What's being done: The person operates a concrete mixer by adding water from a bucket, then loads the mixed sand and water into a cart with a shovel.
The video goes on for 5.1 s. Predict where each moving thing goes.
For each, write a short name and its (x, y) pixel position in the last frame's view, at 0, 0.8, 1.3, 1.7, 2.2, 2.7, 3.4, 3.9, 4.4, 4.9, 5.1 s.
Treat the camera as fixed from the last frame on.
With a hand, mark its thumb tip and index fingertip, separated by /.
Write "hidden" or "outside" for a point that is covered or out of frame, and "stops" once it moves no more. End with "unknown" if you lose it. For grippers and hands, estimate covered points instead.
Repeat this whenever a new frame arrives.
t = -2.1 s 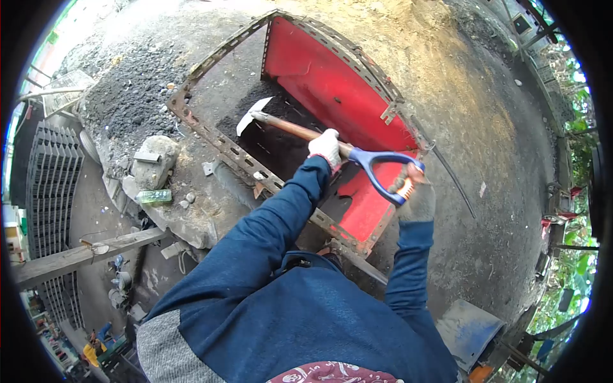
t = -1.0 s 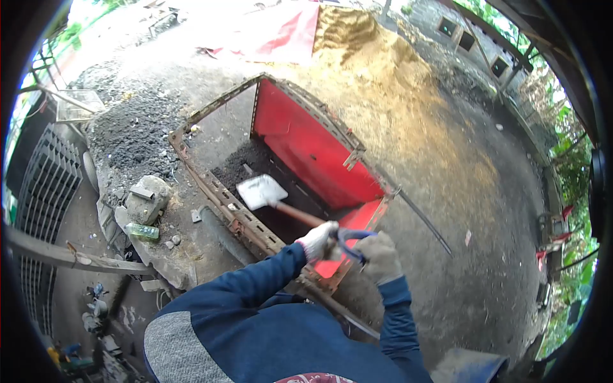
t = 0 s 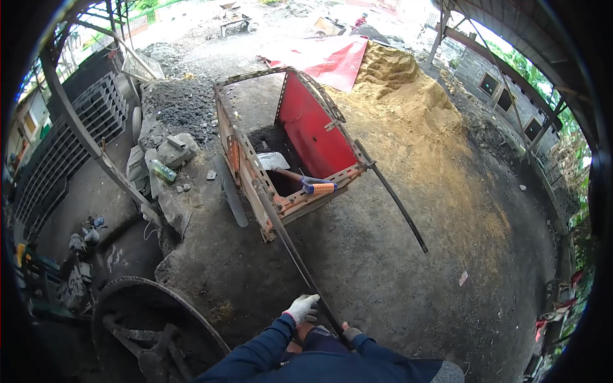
shovel with blue D-handle: (292, 176) (306, 164) (270, 123) (242, 87) (254, 65) (271, 49) (269, 31) (252, 27) (234, 24) (228, 22) (229, 21)
handcart with orange frame and red inner panels: (285, 148) (299, 169) (283, 139) (267, 112) (275, 84) (279, 62) (273, 41) (255, 35) (242, 31) (236, 28) (237, 28)
left hand: (318, 296)/(317, 301) (312, 339)/(318, 341) (241, 299)/(249, 305) (162, 201)/(164, 208) (189, 138)/(190, 145) (250, 92)/(250, 99) (270, 48)/(274, 50) (257, 37)/(260, 39) (227, 38)/(229, 40) (215, 36)/(215, 38) (215, 34)/(215, 36)
right hand: (342, 322)/(345, 332) (386, 296)/(384, 282) (402, 217)/(399, 219) (320, 179)/(322, 182) (297, 123)/(300, 125) (326, 84)/(328, 86) (313, 42)/(315, 42) (289, 30)/(290, 31) (260, 29)/(260, 30) (245, 28)/(245, 28) (243, 27)/(243, 28)

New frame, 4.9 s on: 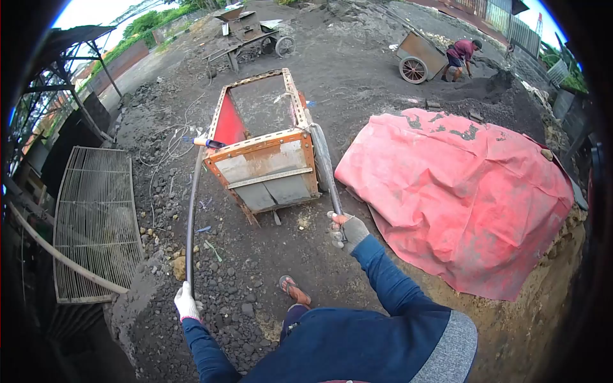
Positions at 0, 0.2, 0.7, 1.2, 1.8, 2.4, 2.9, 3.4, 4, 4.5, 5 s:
shovel with blue D-handle: (211, 144) (216, 106) (236, 66) (254, 48) (265, 36) (269, 33) (270, 34) (274, 35) (273, 38) (275, 41) (269, 46)
handcart with orange frame and red inner panels: (262, 146) (261, 121) (270, 85) (280, 70) (285, 56) (287, 53) (290, 55) (295, 56) (297, 59) stops
left hand: (184, 283)/(191, 288) (179, 217)/(184, 226) (199, 133)/(201, 140) (225, 87)/(225, 93) (232, 63)/(231, 67) (236, 49)/(235, 52) (244, 47)/(242, 49) (252, 43)/(251, 46) (255, 49)/(254, 52) (252, 59)/(250, 60) (241, 73)/(242, 75)
right hand: (335, 216)/(332, 216) (305, 168)/(304, 170) (286, 102)/(286, 103) (292, 71)/(291, 72) (283, 53)/(282, 54) (273, 44)/(273, 44) (267, 45)/(267, 45) (265, 45)/(267, 45) (258, 51)/(261, 52) (254, 59)/(256, 59) (247, 64)/(249, 66)

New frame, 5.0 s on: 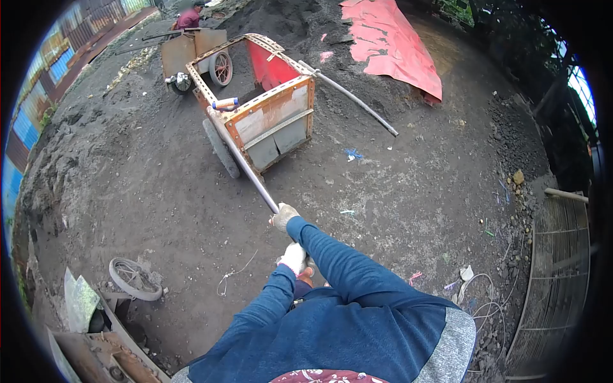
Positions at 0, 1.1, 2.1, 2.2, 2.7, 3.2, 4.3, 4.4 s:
shovel with blue D-handle: (226, 104) (294, 183) (267, 217) (265, 217) (239, 125) (250, 50) (186, 87) (188, 86)
handcart with orange frame and red inner panels: (256, 107) (295, 144) (296, 153) stops
left hand: (307, 242)/(310, 242) (214, 287)/(221, 291) (193, 308)/(199, 311) (185, 317)/(193, 319) (169, 244)/(174, 248) (164, 220)/(167, 227) (190, 102)/(192, 104) (191, 102)/(192, 104)
right hand: (272, 220)/(279, 212) (355, 333)/(359, 328) (289, 257)/(291, 249) (281, 254)/(284, 248) (266, 64)/(268, 56) unknown

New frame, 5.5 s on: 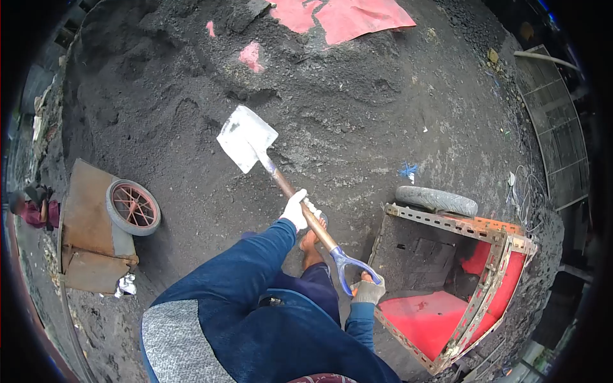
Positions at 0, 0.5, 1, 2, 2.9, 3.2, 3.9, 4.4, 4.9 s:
shovel with blue D-handle: (299, 203) (321, 178) (187, 112) (231, 142) (291, 152) (247, 128) (313, 176) (268, 139) (328, 205)
left hand: (306, 193)/(306, 202) (334, 176)/(330, 182) (188, 106)/(191, 112) (229, 129)/(229, 136) (300, 146)/(296, 150) (247, 120)/(249, 128) (322, 169)/(319, 175) (263, 130)/(269, 139) (339, 198)/(335, 204)
right hand: (366, 274)/(369, 274) (376, 253)/(379, 252) (209, 133)/(219, 130) (261, 169)/(267, 170) (312, 212)/(314, 216) (290, 171)/(298, 172) (339, 237)/(341, 236) (313, 190)/(322, 190) (334, 265)/(334, 265)

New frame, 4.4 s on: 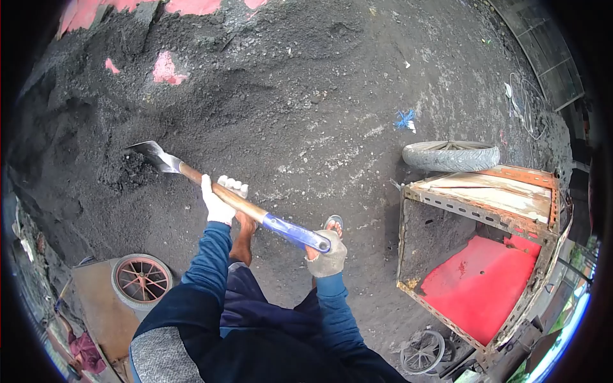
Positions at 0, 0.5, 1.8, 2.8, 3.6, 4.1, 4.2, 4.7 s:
shovel with blue D-handle: (225, 194) (335, 214) (346, 197) (312, 228) (297, 265) (375, 284) (380, 287) (349, 306)
left hand: (213, 177)/(228, 184) (344, 201)/(341, 209) (353, 185)/(350, 191) (317, 214)/(317, 220) (304, 260)/(304, 264) (387, 288)/(384, 291) (390, 287)/(387, 290) (361, 303)/(360, 306)
right hand: (315, 240)/(326, 235) (366, 283)/(366, 283) (379, 262)/(382, 262) (364, 276)/(367, 274) (351, 319)/(354, 318) (391, 348)/(390, 348) (394, 345)/(394, 345) (385, 353)/(387, 353)

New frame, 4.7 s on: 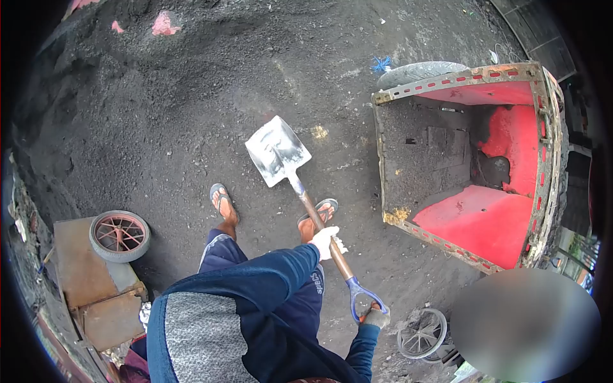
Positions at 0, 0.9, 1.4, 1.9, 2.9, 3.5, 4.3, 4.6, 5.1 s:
shovel with blue D-handle: (324, 233) (141, 166) (266, 207) (101, 150) (180, 47) (243, 87) (117, 106) (220, 93) (111, 99)
left hand: (338, 227)/(337, 234) (147, 153)/(153, 156) (274, 198)/(276, 203) (110, 137)/(116, 141) (186, 41)/(186, 45) (246, 72)/(254, 81) (125, 101)/(131, 104) (226, 80)/(229, 84) (120, 96)/(124, 101)
right hand: (374, 303)/(376, 303) (188, 193)/(197, 188) (323, 251)/(324, 251) (124, 169)/(132, 156) (232, 15)/(242, 15) (326, 80)/(329, 78) (149, 82)/(156, 80) (272, 82)/(274, 80) (139, 77)/(147, 74)

